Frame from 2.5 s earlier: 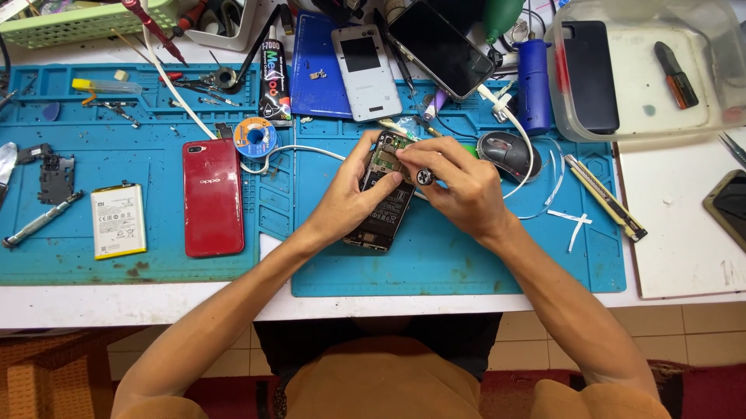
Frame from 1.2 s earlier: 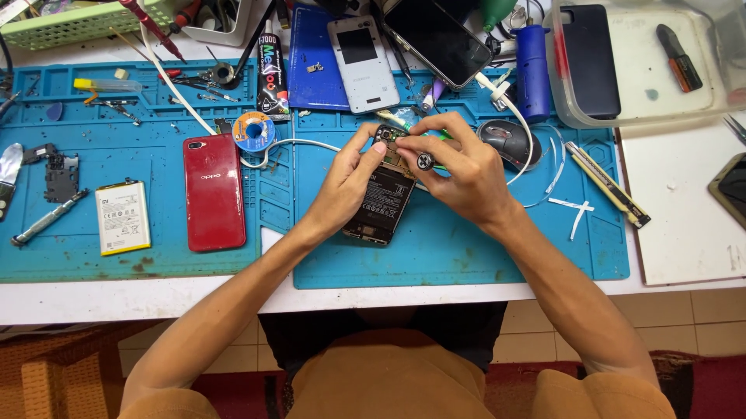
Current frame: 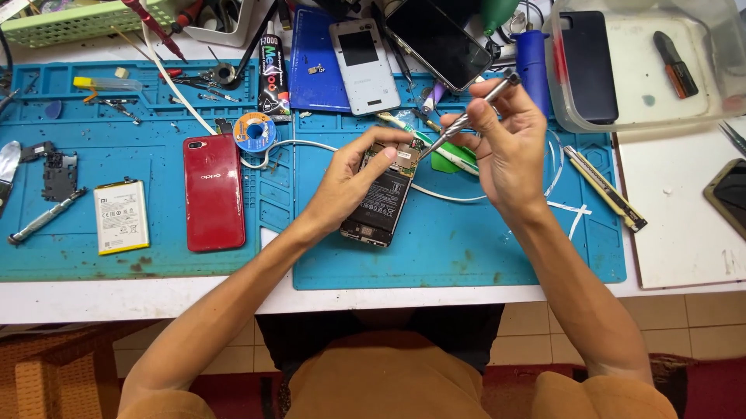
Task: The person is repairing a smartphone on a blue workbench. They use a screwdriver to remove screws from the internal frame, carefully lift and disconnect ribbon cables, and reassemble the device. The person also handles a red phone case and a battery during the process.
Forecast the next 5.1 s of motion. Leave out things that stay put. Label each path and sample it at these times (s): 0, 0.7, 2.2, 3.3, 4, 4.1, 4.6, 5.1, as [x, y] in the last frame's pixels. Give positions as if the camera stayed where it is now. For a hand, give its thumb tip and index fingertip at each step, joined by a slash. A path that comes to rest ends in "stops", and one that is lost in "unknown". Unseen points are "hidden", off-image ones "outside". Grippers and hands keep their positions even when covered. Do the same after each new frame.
black-screen smartphone under repair: [384, 192] [382, 190] [378, 183] [389, 204] [387, 204] [386, 205] [385, 204] [374, 176]
silver precision screwdriver with black cap: [466, 118] [445, 127] [462, 131] [428, 150] [424, 151] [421, 151] [421, 152] [475, 138]
left hand: [394, 149]/[414, 139] [407, 169]/[416, 164] [392, 151]/[397, 153] [395, 158]/[418, 150] [394, 159]/[416, 155] [394, 160]/[415, 155] [394, 160]/[411, 161] [377, 133]/[384, 113]
right hand: [473, 103]/[474, 90] [454, 112]/[440, 88] [473, 130]/[482, 118] [433, 155]/[453, 149] [416, 156]/[448, 152] [415, 157]/[441, 147] [424, 152]/[443, 147] [482, 121]/[523, 113]

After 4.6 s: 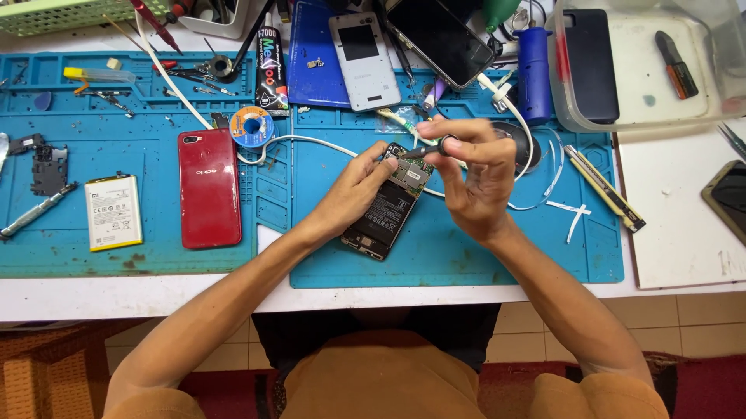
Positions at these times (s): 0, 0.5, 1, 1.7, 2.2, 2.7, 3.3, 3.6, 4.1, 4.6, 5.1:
black-screen smartphone under repair: [386, 203] [375, 174] [304, 112] [319, 83] [360, 115] [380, 126] [380, 126] [378, 125] [382, 126] [371, 148] [373, 137]
silver precision screwdriver with black cap: [425, 150] [482, 140] [396, 200] stops
silver phone back cover: [364, 61] [364, 61] [364, 61] [367, 64] [398, 119] [404, 119] hidden hidden hidden hidden hidden
left hand: [395, 158]/[413, 159] [379, 131]/[386, 110] [262, 76]/[287, 43] [313, 97]/[300, 56] [343, 118]/[327, 79] [362, 130]/[350, 84] [358, 128]/[346, 82] [359, 129]/[345, 83] [363, 132]/[341, 81] [354, 115]/[322, 63] [341, 104]/[349, 86]
right hand: [428, 150]/[447, 146] [487, 119]/[529, 112] [378, 163]/[378, 143] [387, 63]/[387, 42] [416, 132]/[404, 111] [410, 136]/[395, 107] [413, 138]/[396, 109] [412, 138]/[395, 109] [405, 143]/[395, 103] [406, 146]/[388, 114] [421, 119]/[405, 104]

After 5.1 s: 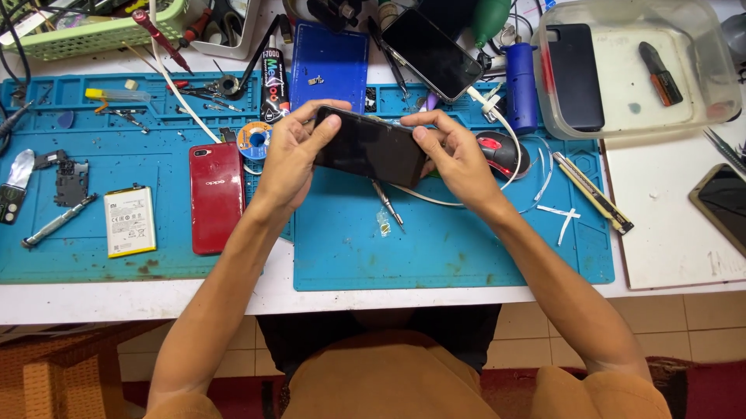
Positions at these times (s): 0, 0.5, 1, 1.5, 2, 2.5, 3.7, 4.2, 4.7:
black-screen smartphone under repair: [369, 148] [371, 145] [369, 144] [383, 159] [387, 155] [382, 140] [377, 173] [371, 149] [385, 156]
silver phone back cover: hidden hidden hidden [383, 138] [385, 140] [383, 119] [378, 169] [371, 139] [385, 152]
left hand: [339, 118]/[347, 101] [340, 117]/[346, 100] [336, 116]/[342, 102] [363, 134]/[373, 123] [373, 140]/[384, 128] [350, 124]/[355, 107] [382, 162]/[395, 161] [381, 156]/[373, 140] [383, 155]/[382, 155]
right hand: [414, 131]/[399, 117] [423, 128]/[416, 116] [382, 178]/[394, 110] [403, 146]/[395, 136] [395, 149]/[392, 136] [427, 127]/[426, 114] [399, 169]/[398, 165] [403, 151]/[401, 140] [392, 156]/[386, 148]

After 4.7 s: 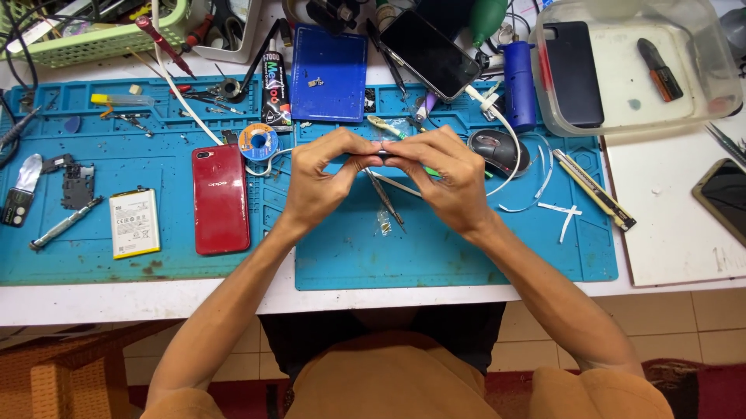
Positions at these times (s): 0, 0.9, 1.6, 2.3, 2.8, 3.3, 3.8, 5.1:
black-screen smartphone under repair: [382, 155] [357, 138] [383, 154] [442, 113] [630, 102] [626, 54] [632, 79] [618, 77]
silver phone back cover: [382, 151] [357, 137] [383, 152] [517, 123] [620, 101] hidden hidden hidden
left hand: [381, 154]/[379, 154] [347, 135]/[366, 126] [370, 147]/[349, 138] [417, 161]/[420, 147] [596, 106]/[618, 71] [599, 86]/[626, 77] [524, 92]/[538, 89] [266, 142]/[267, 123]
right hand: [389, 155]/[383, 146] [406, 150]/[415, 123] [404, 155]/[407, 152] [461, 112]/[446, 95] [624, 46]/[600, 65] [595, 62]/[652, 41] [569, 38]/[597, 33] [336, 166]/[337, 164]

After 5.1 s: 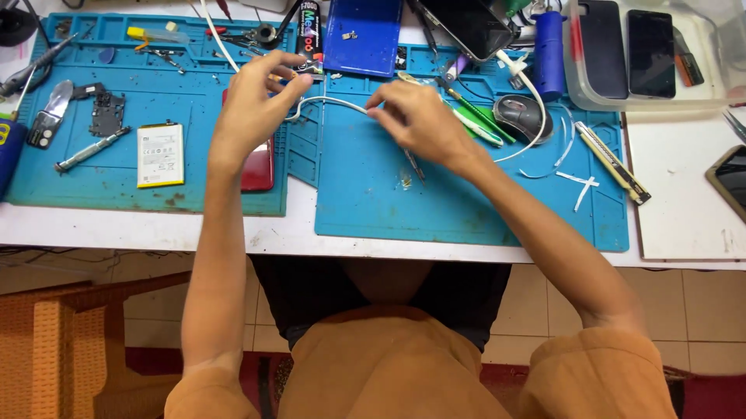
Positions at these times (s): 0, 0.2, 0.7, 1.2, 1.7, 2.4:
red Oppo phone: [255, 149] [255, 149] [248, 140] [271, 124] [373, 76] [428, 90]
left hand: [309, 77]/[310, 62] [289, 88]/[288, 72] [275, 135]/[225, 85] [288, 113]/[255, 64] [394, 54]/outside [347, 50]/[357, 38]
right hand: [371, 113]/[371, 112] [312, 132]/[305, 129] [287, 126]/[266, 118] [285, 152]/[286, 120] [378, 108]/[376, 62] [430, 75]/[394, 95]

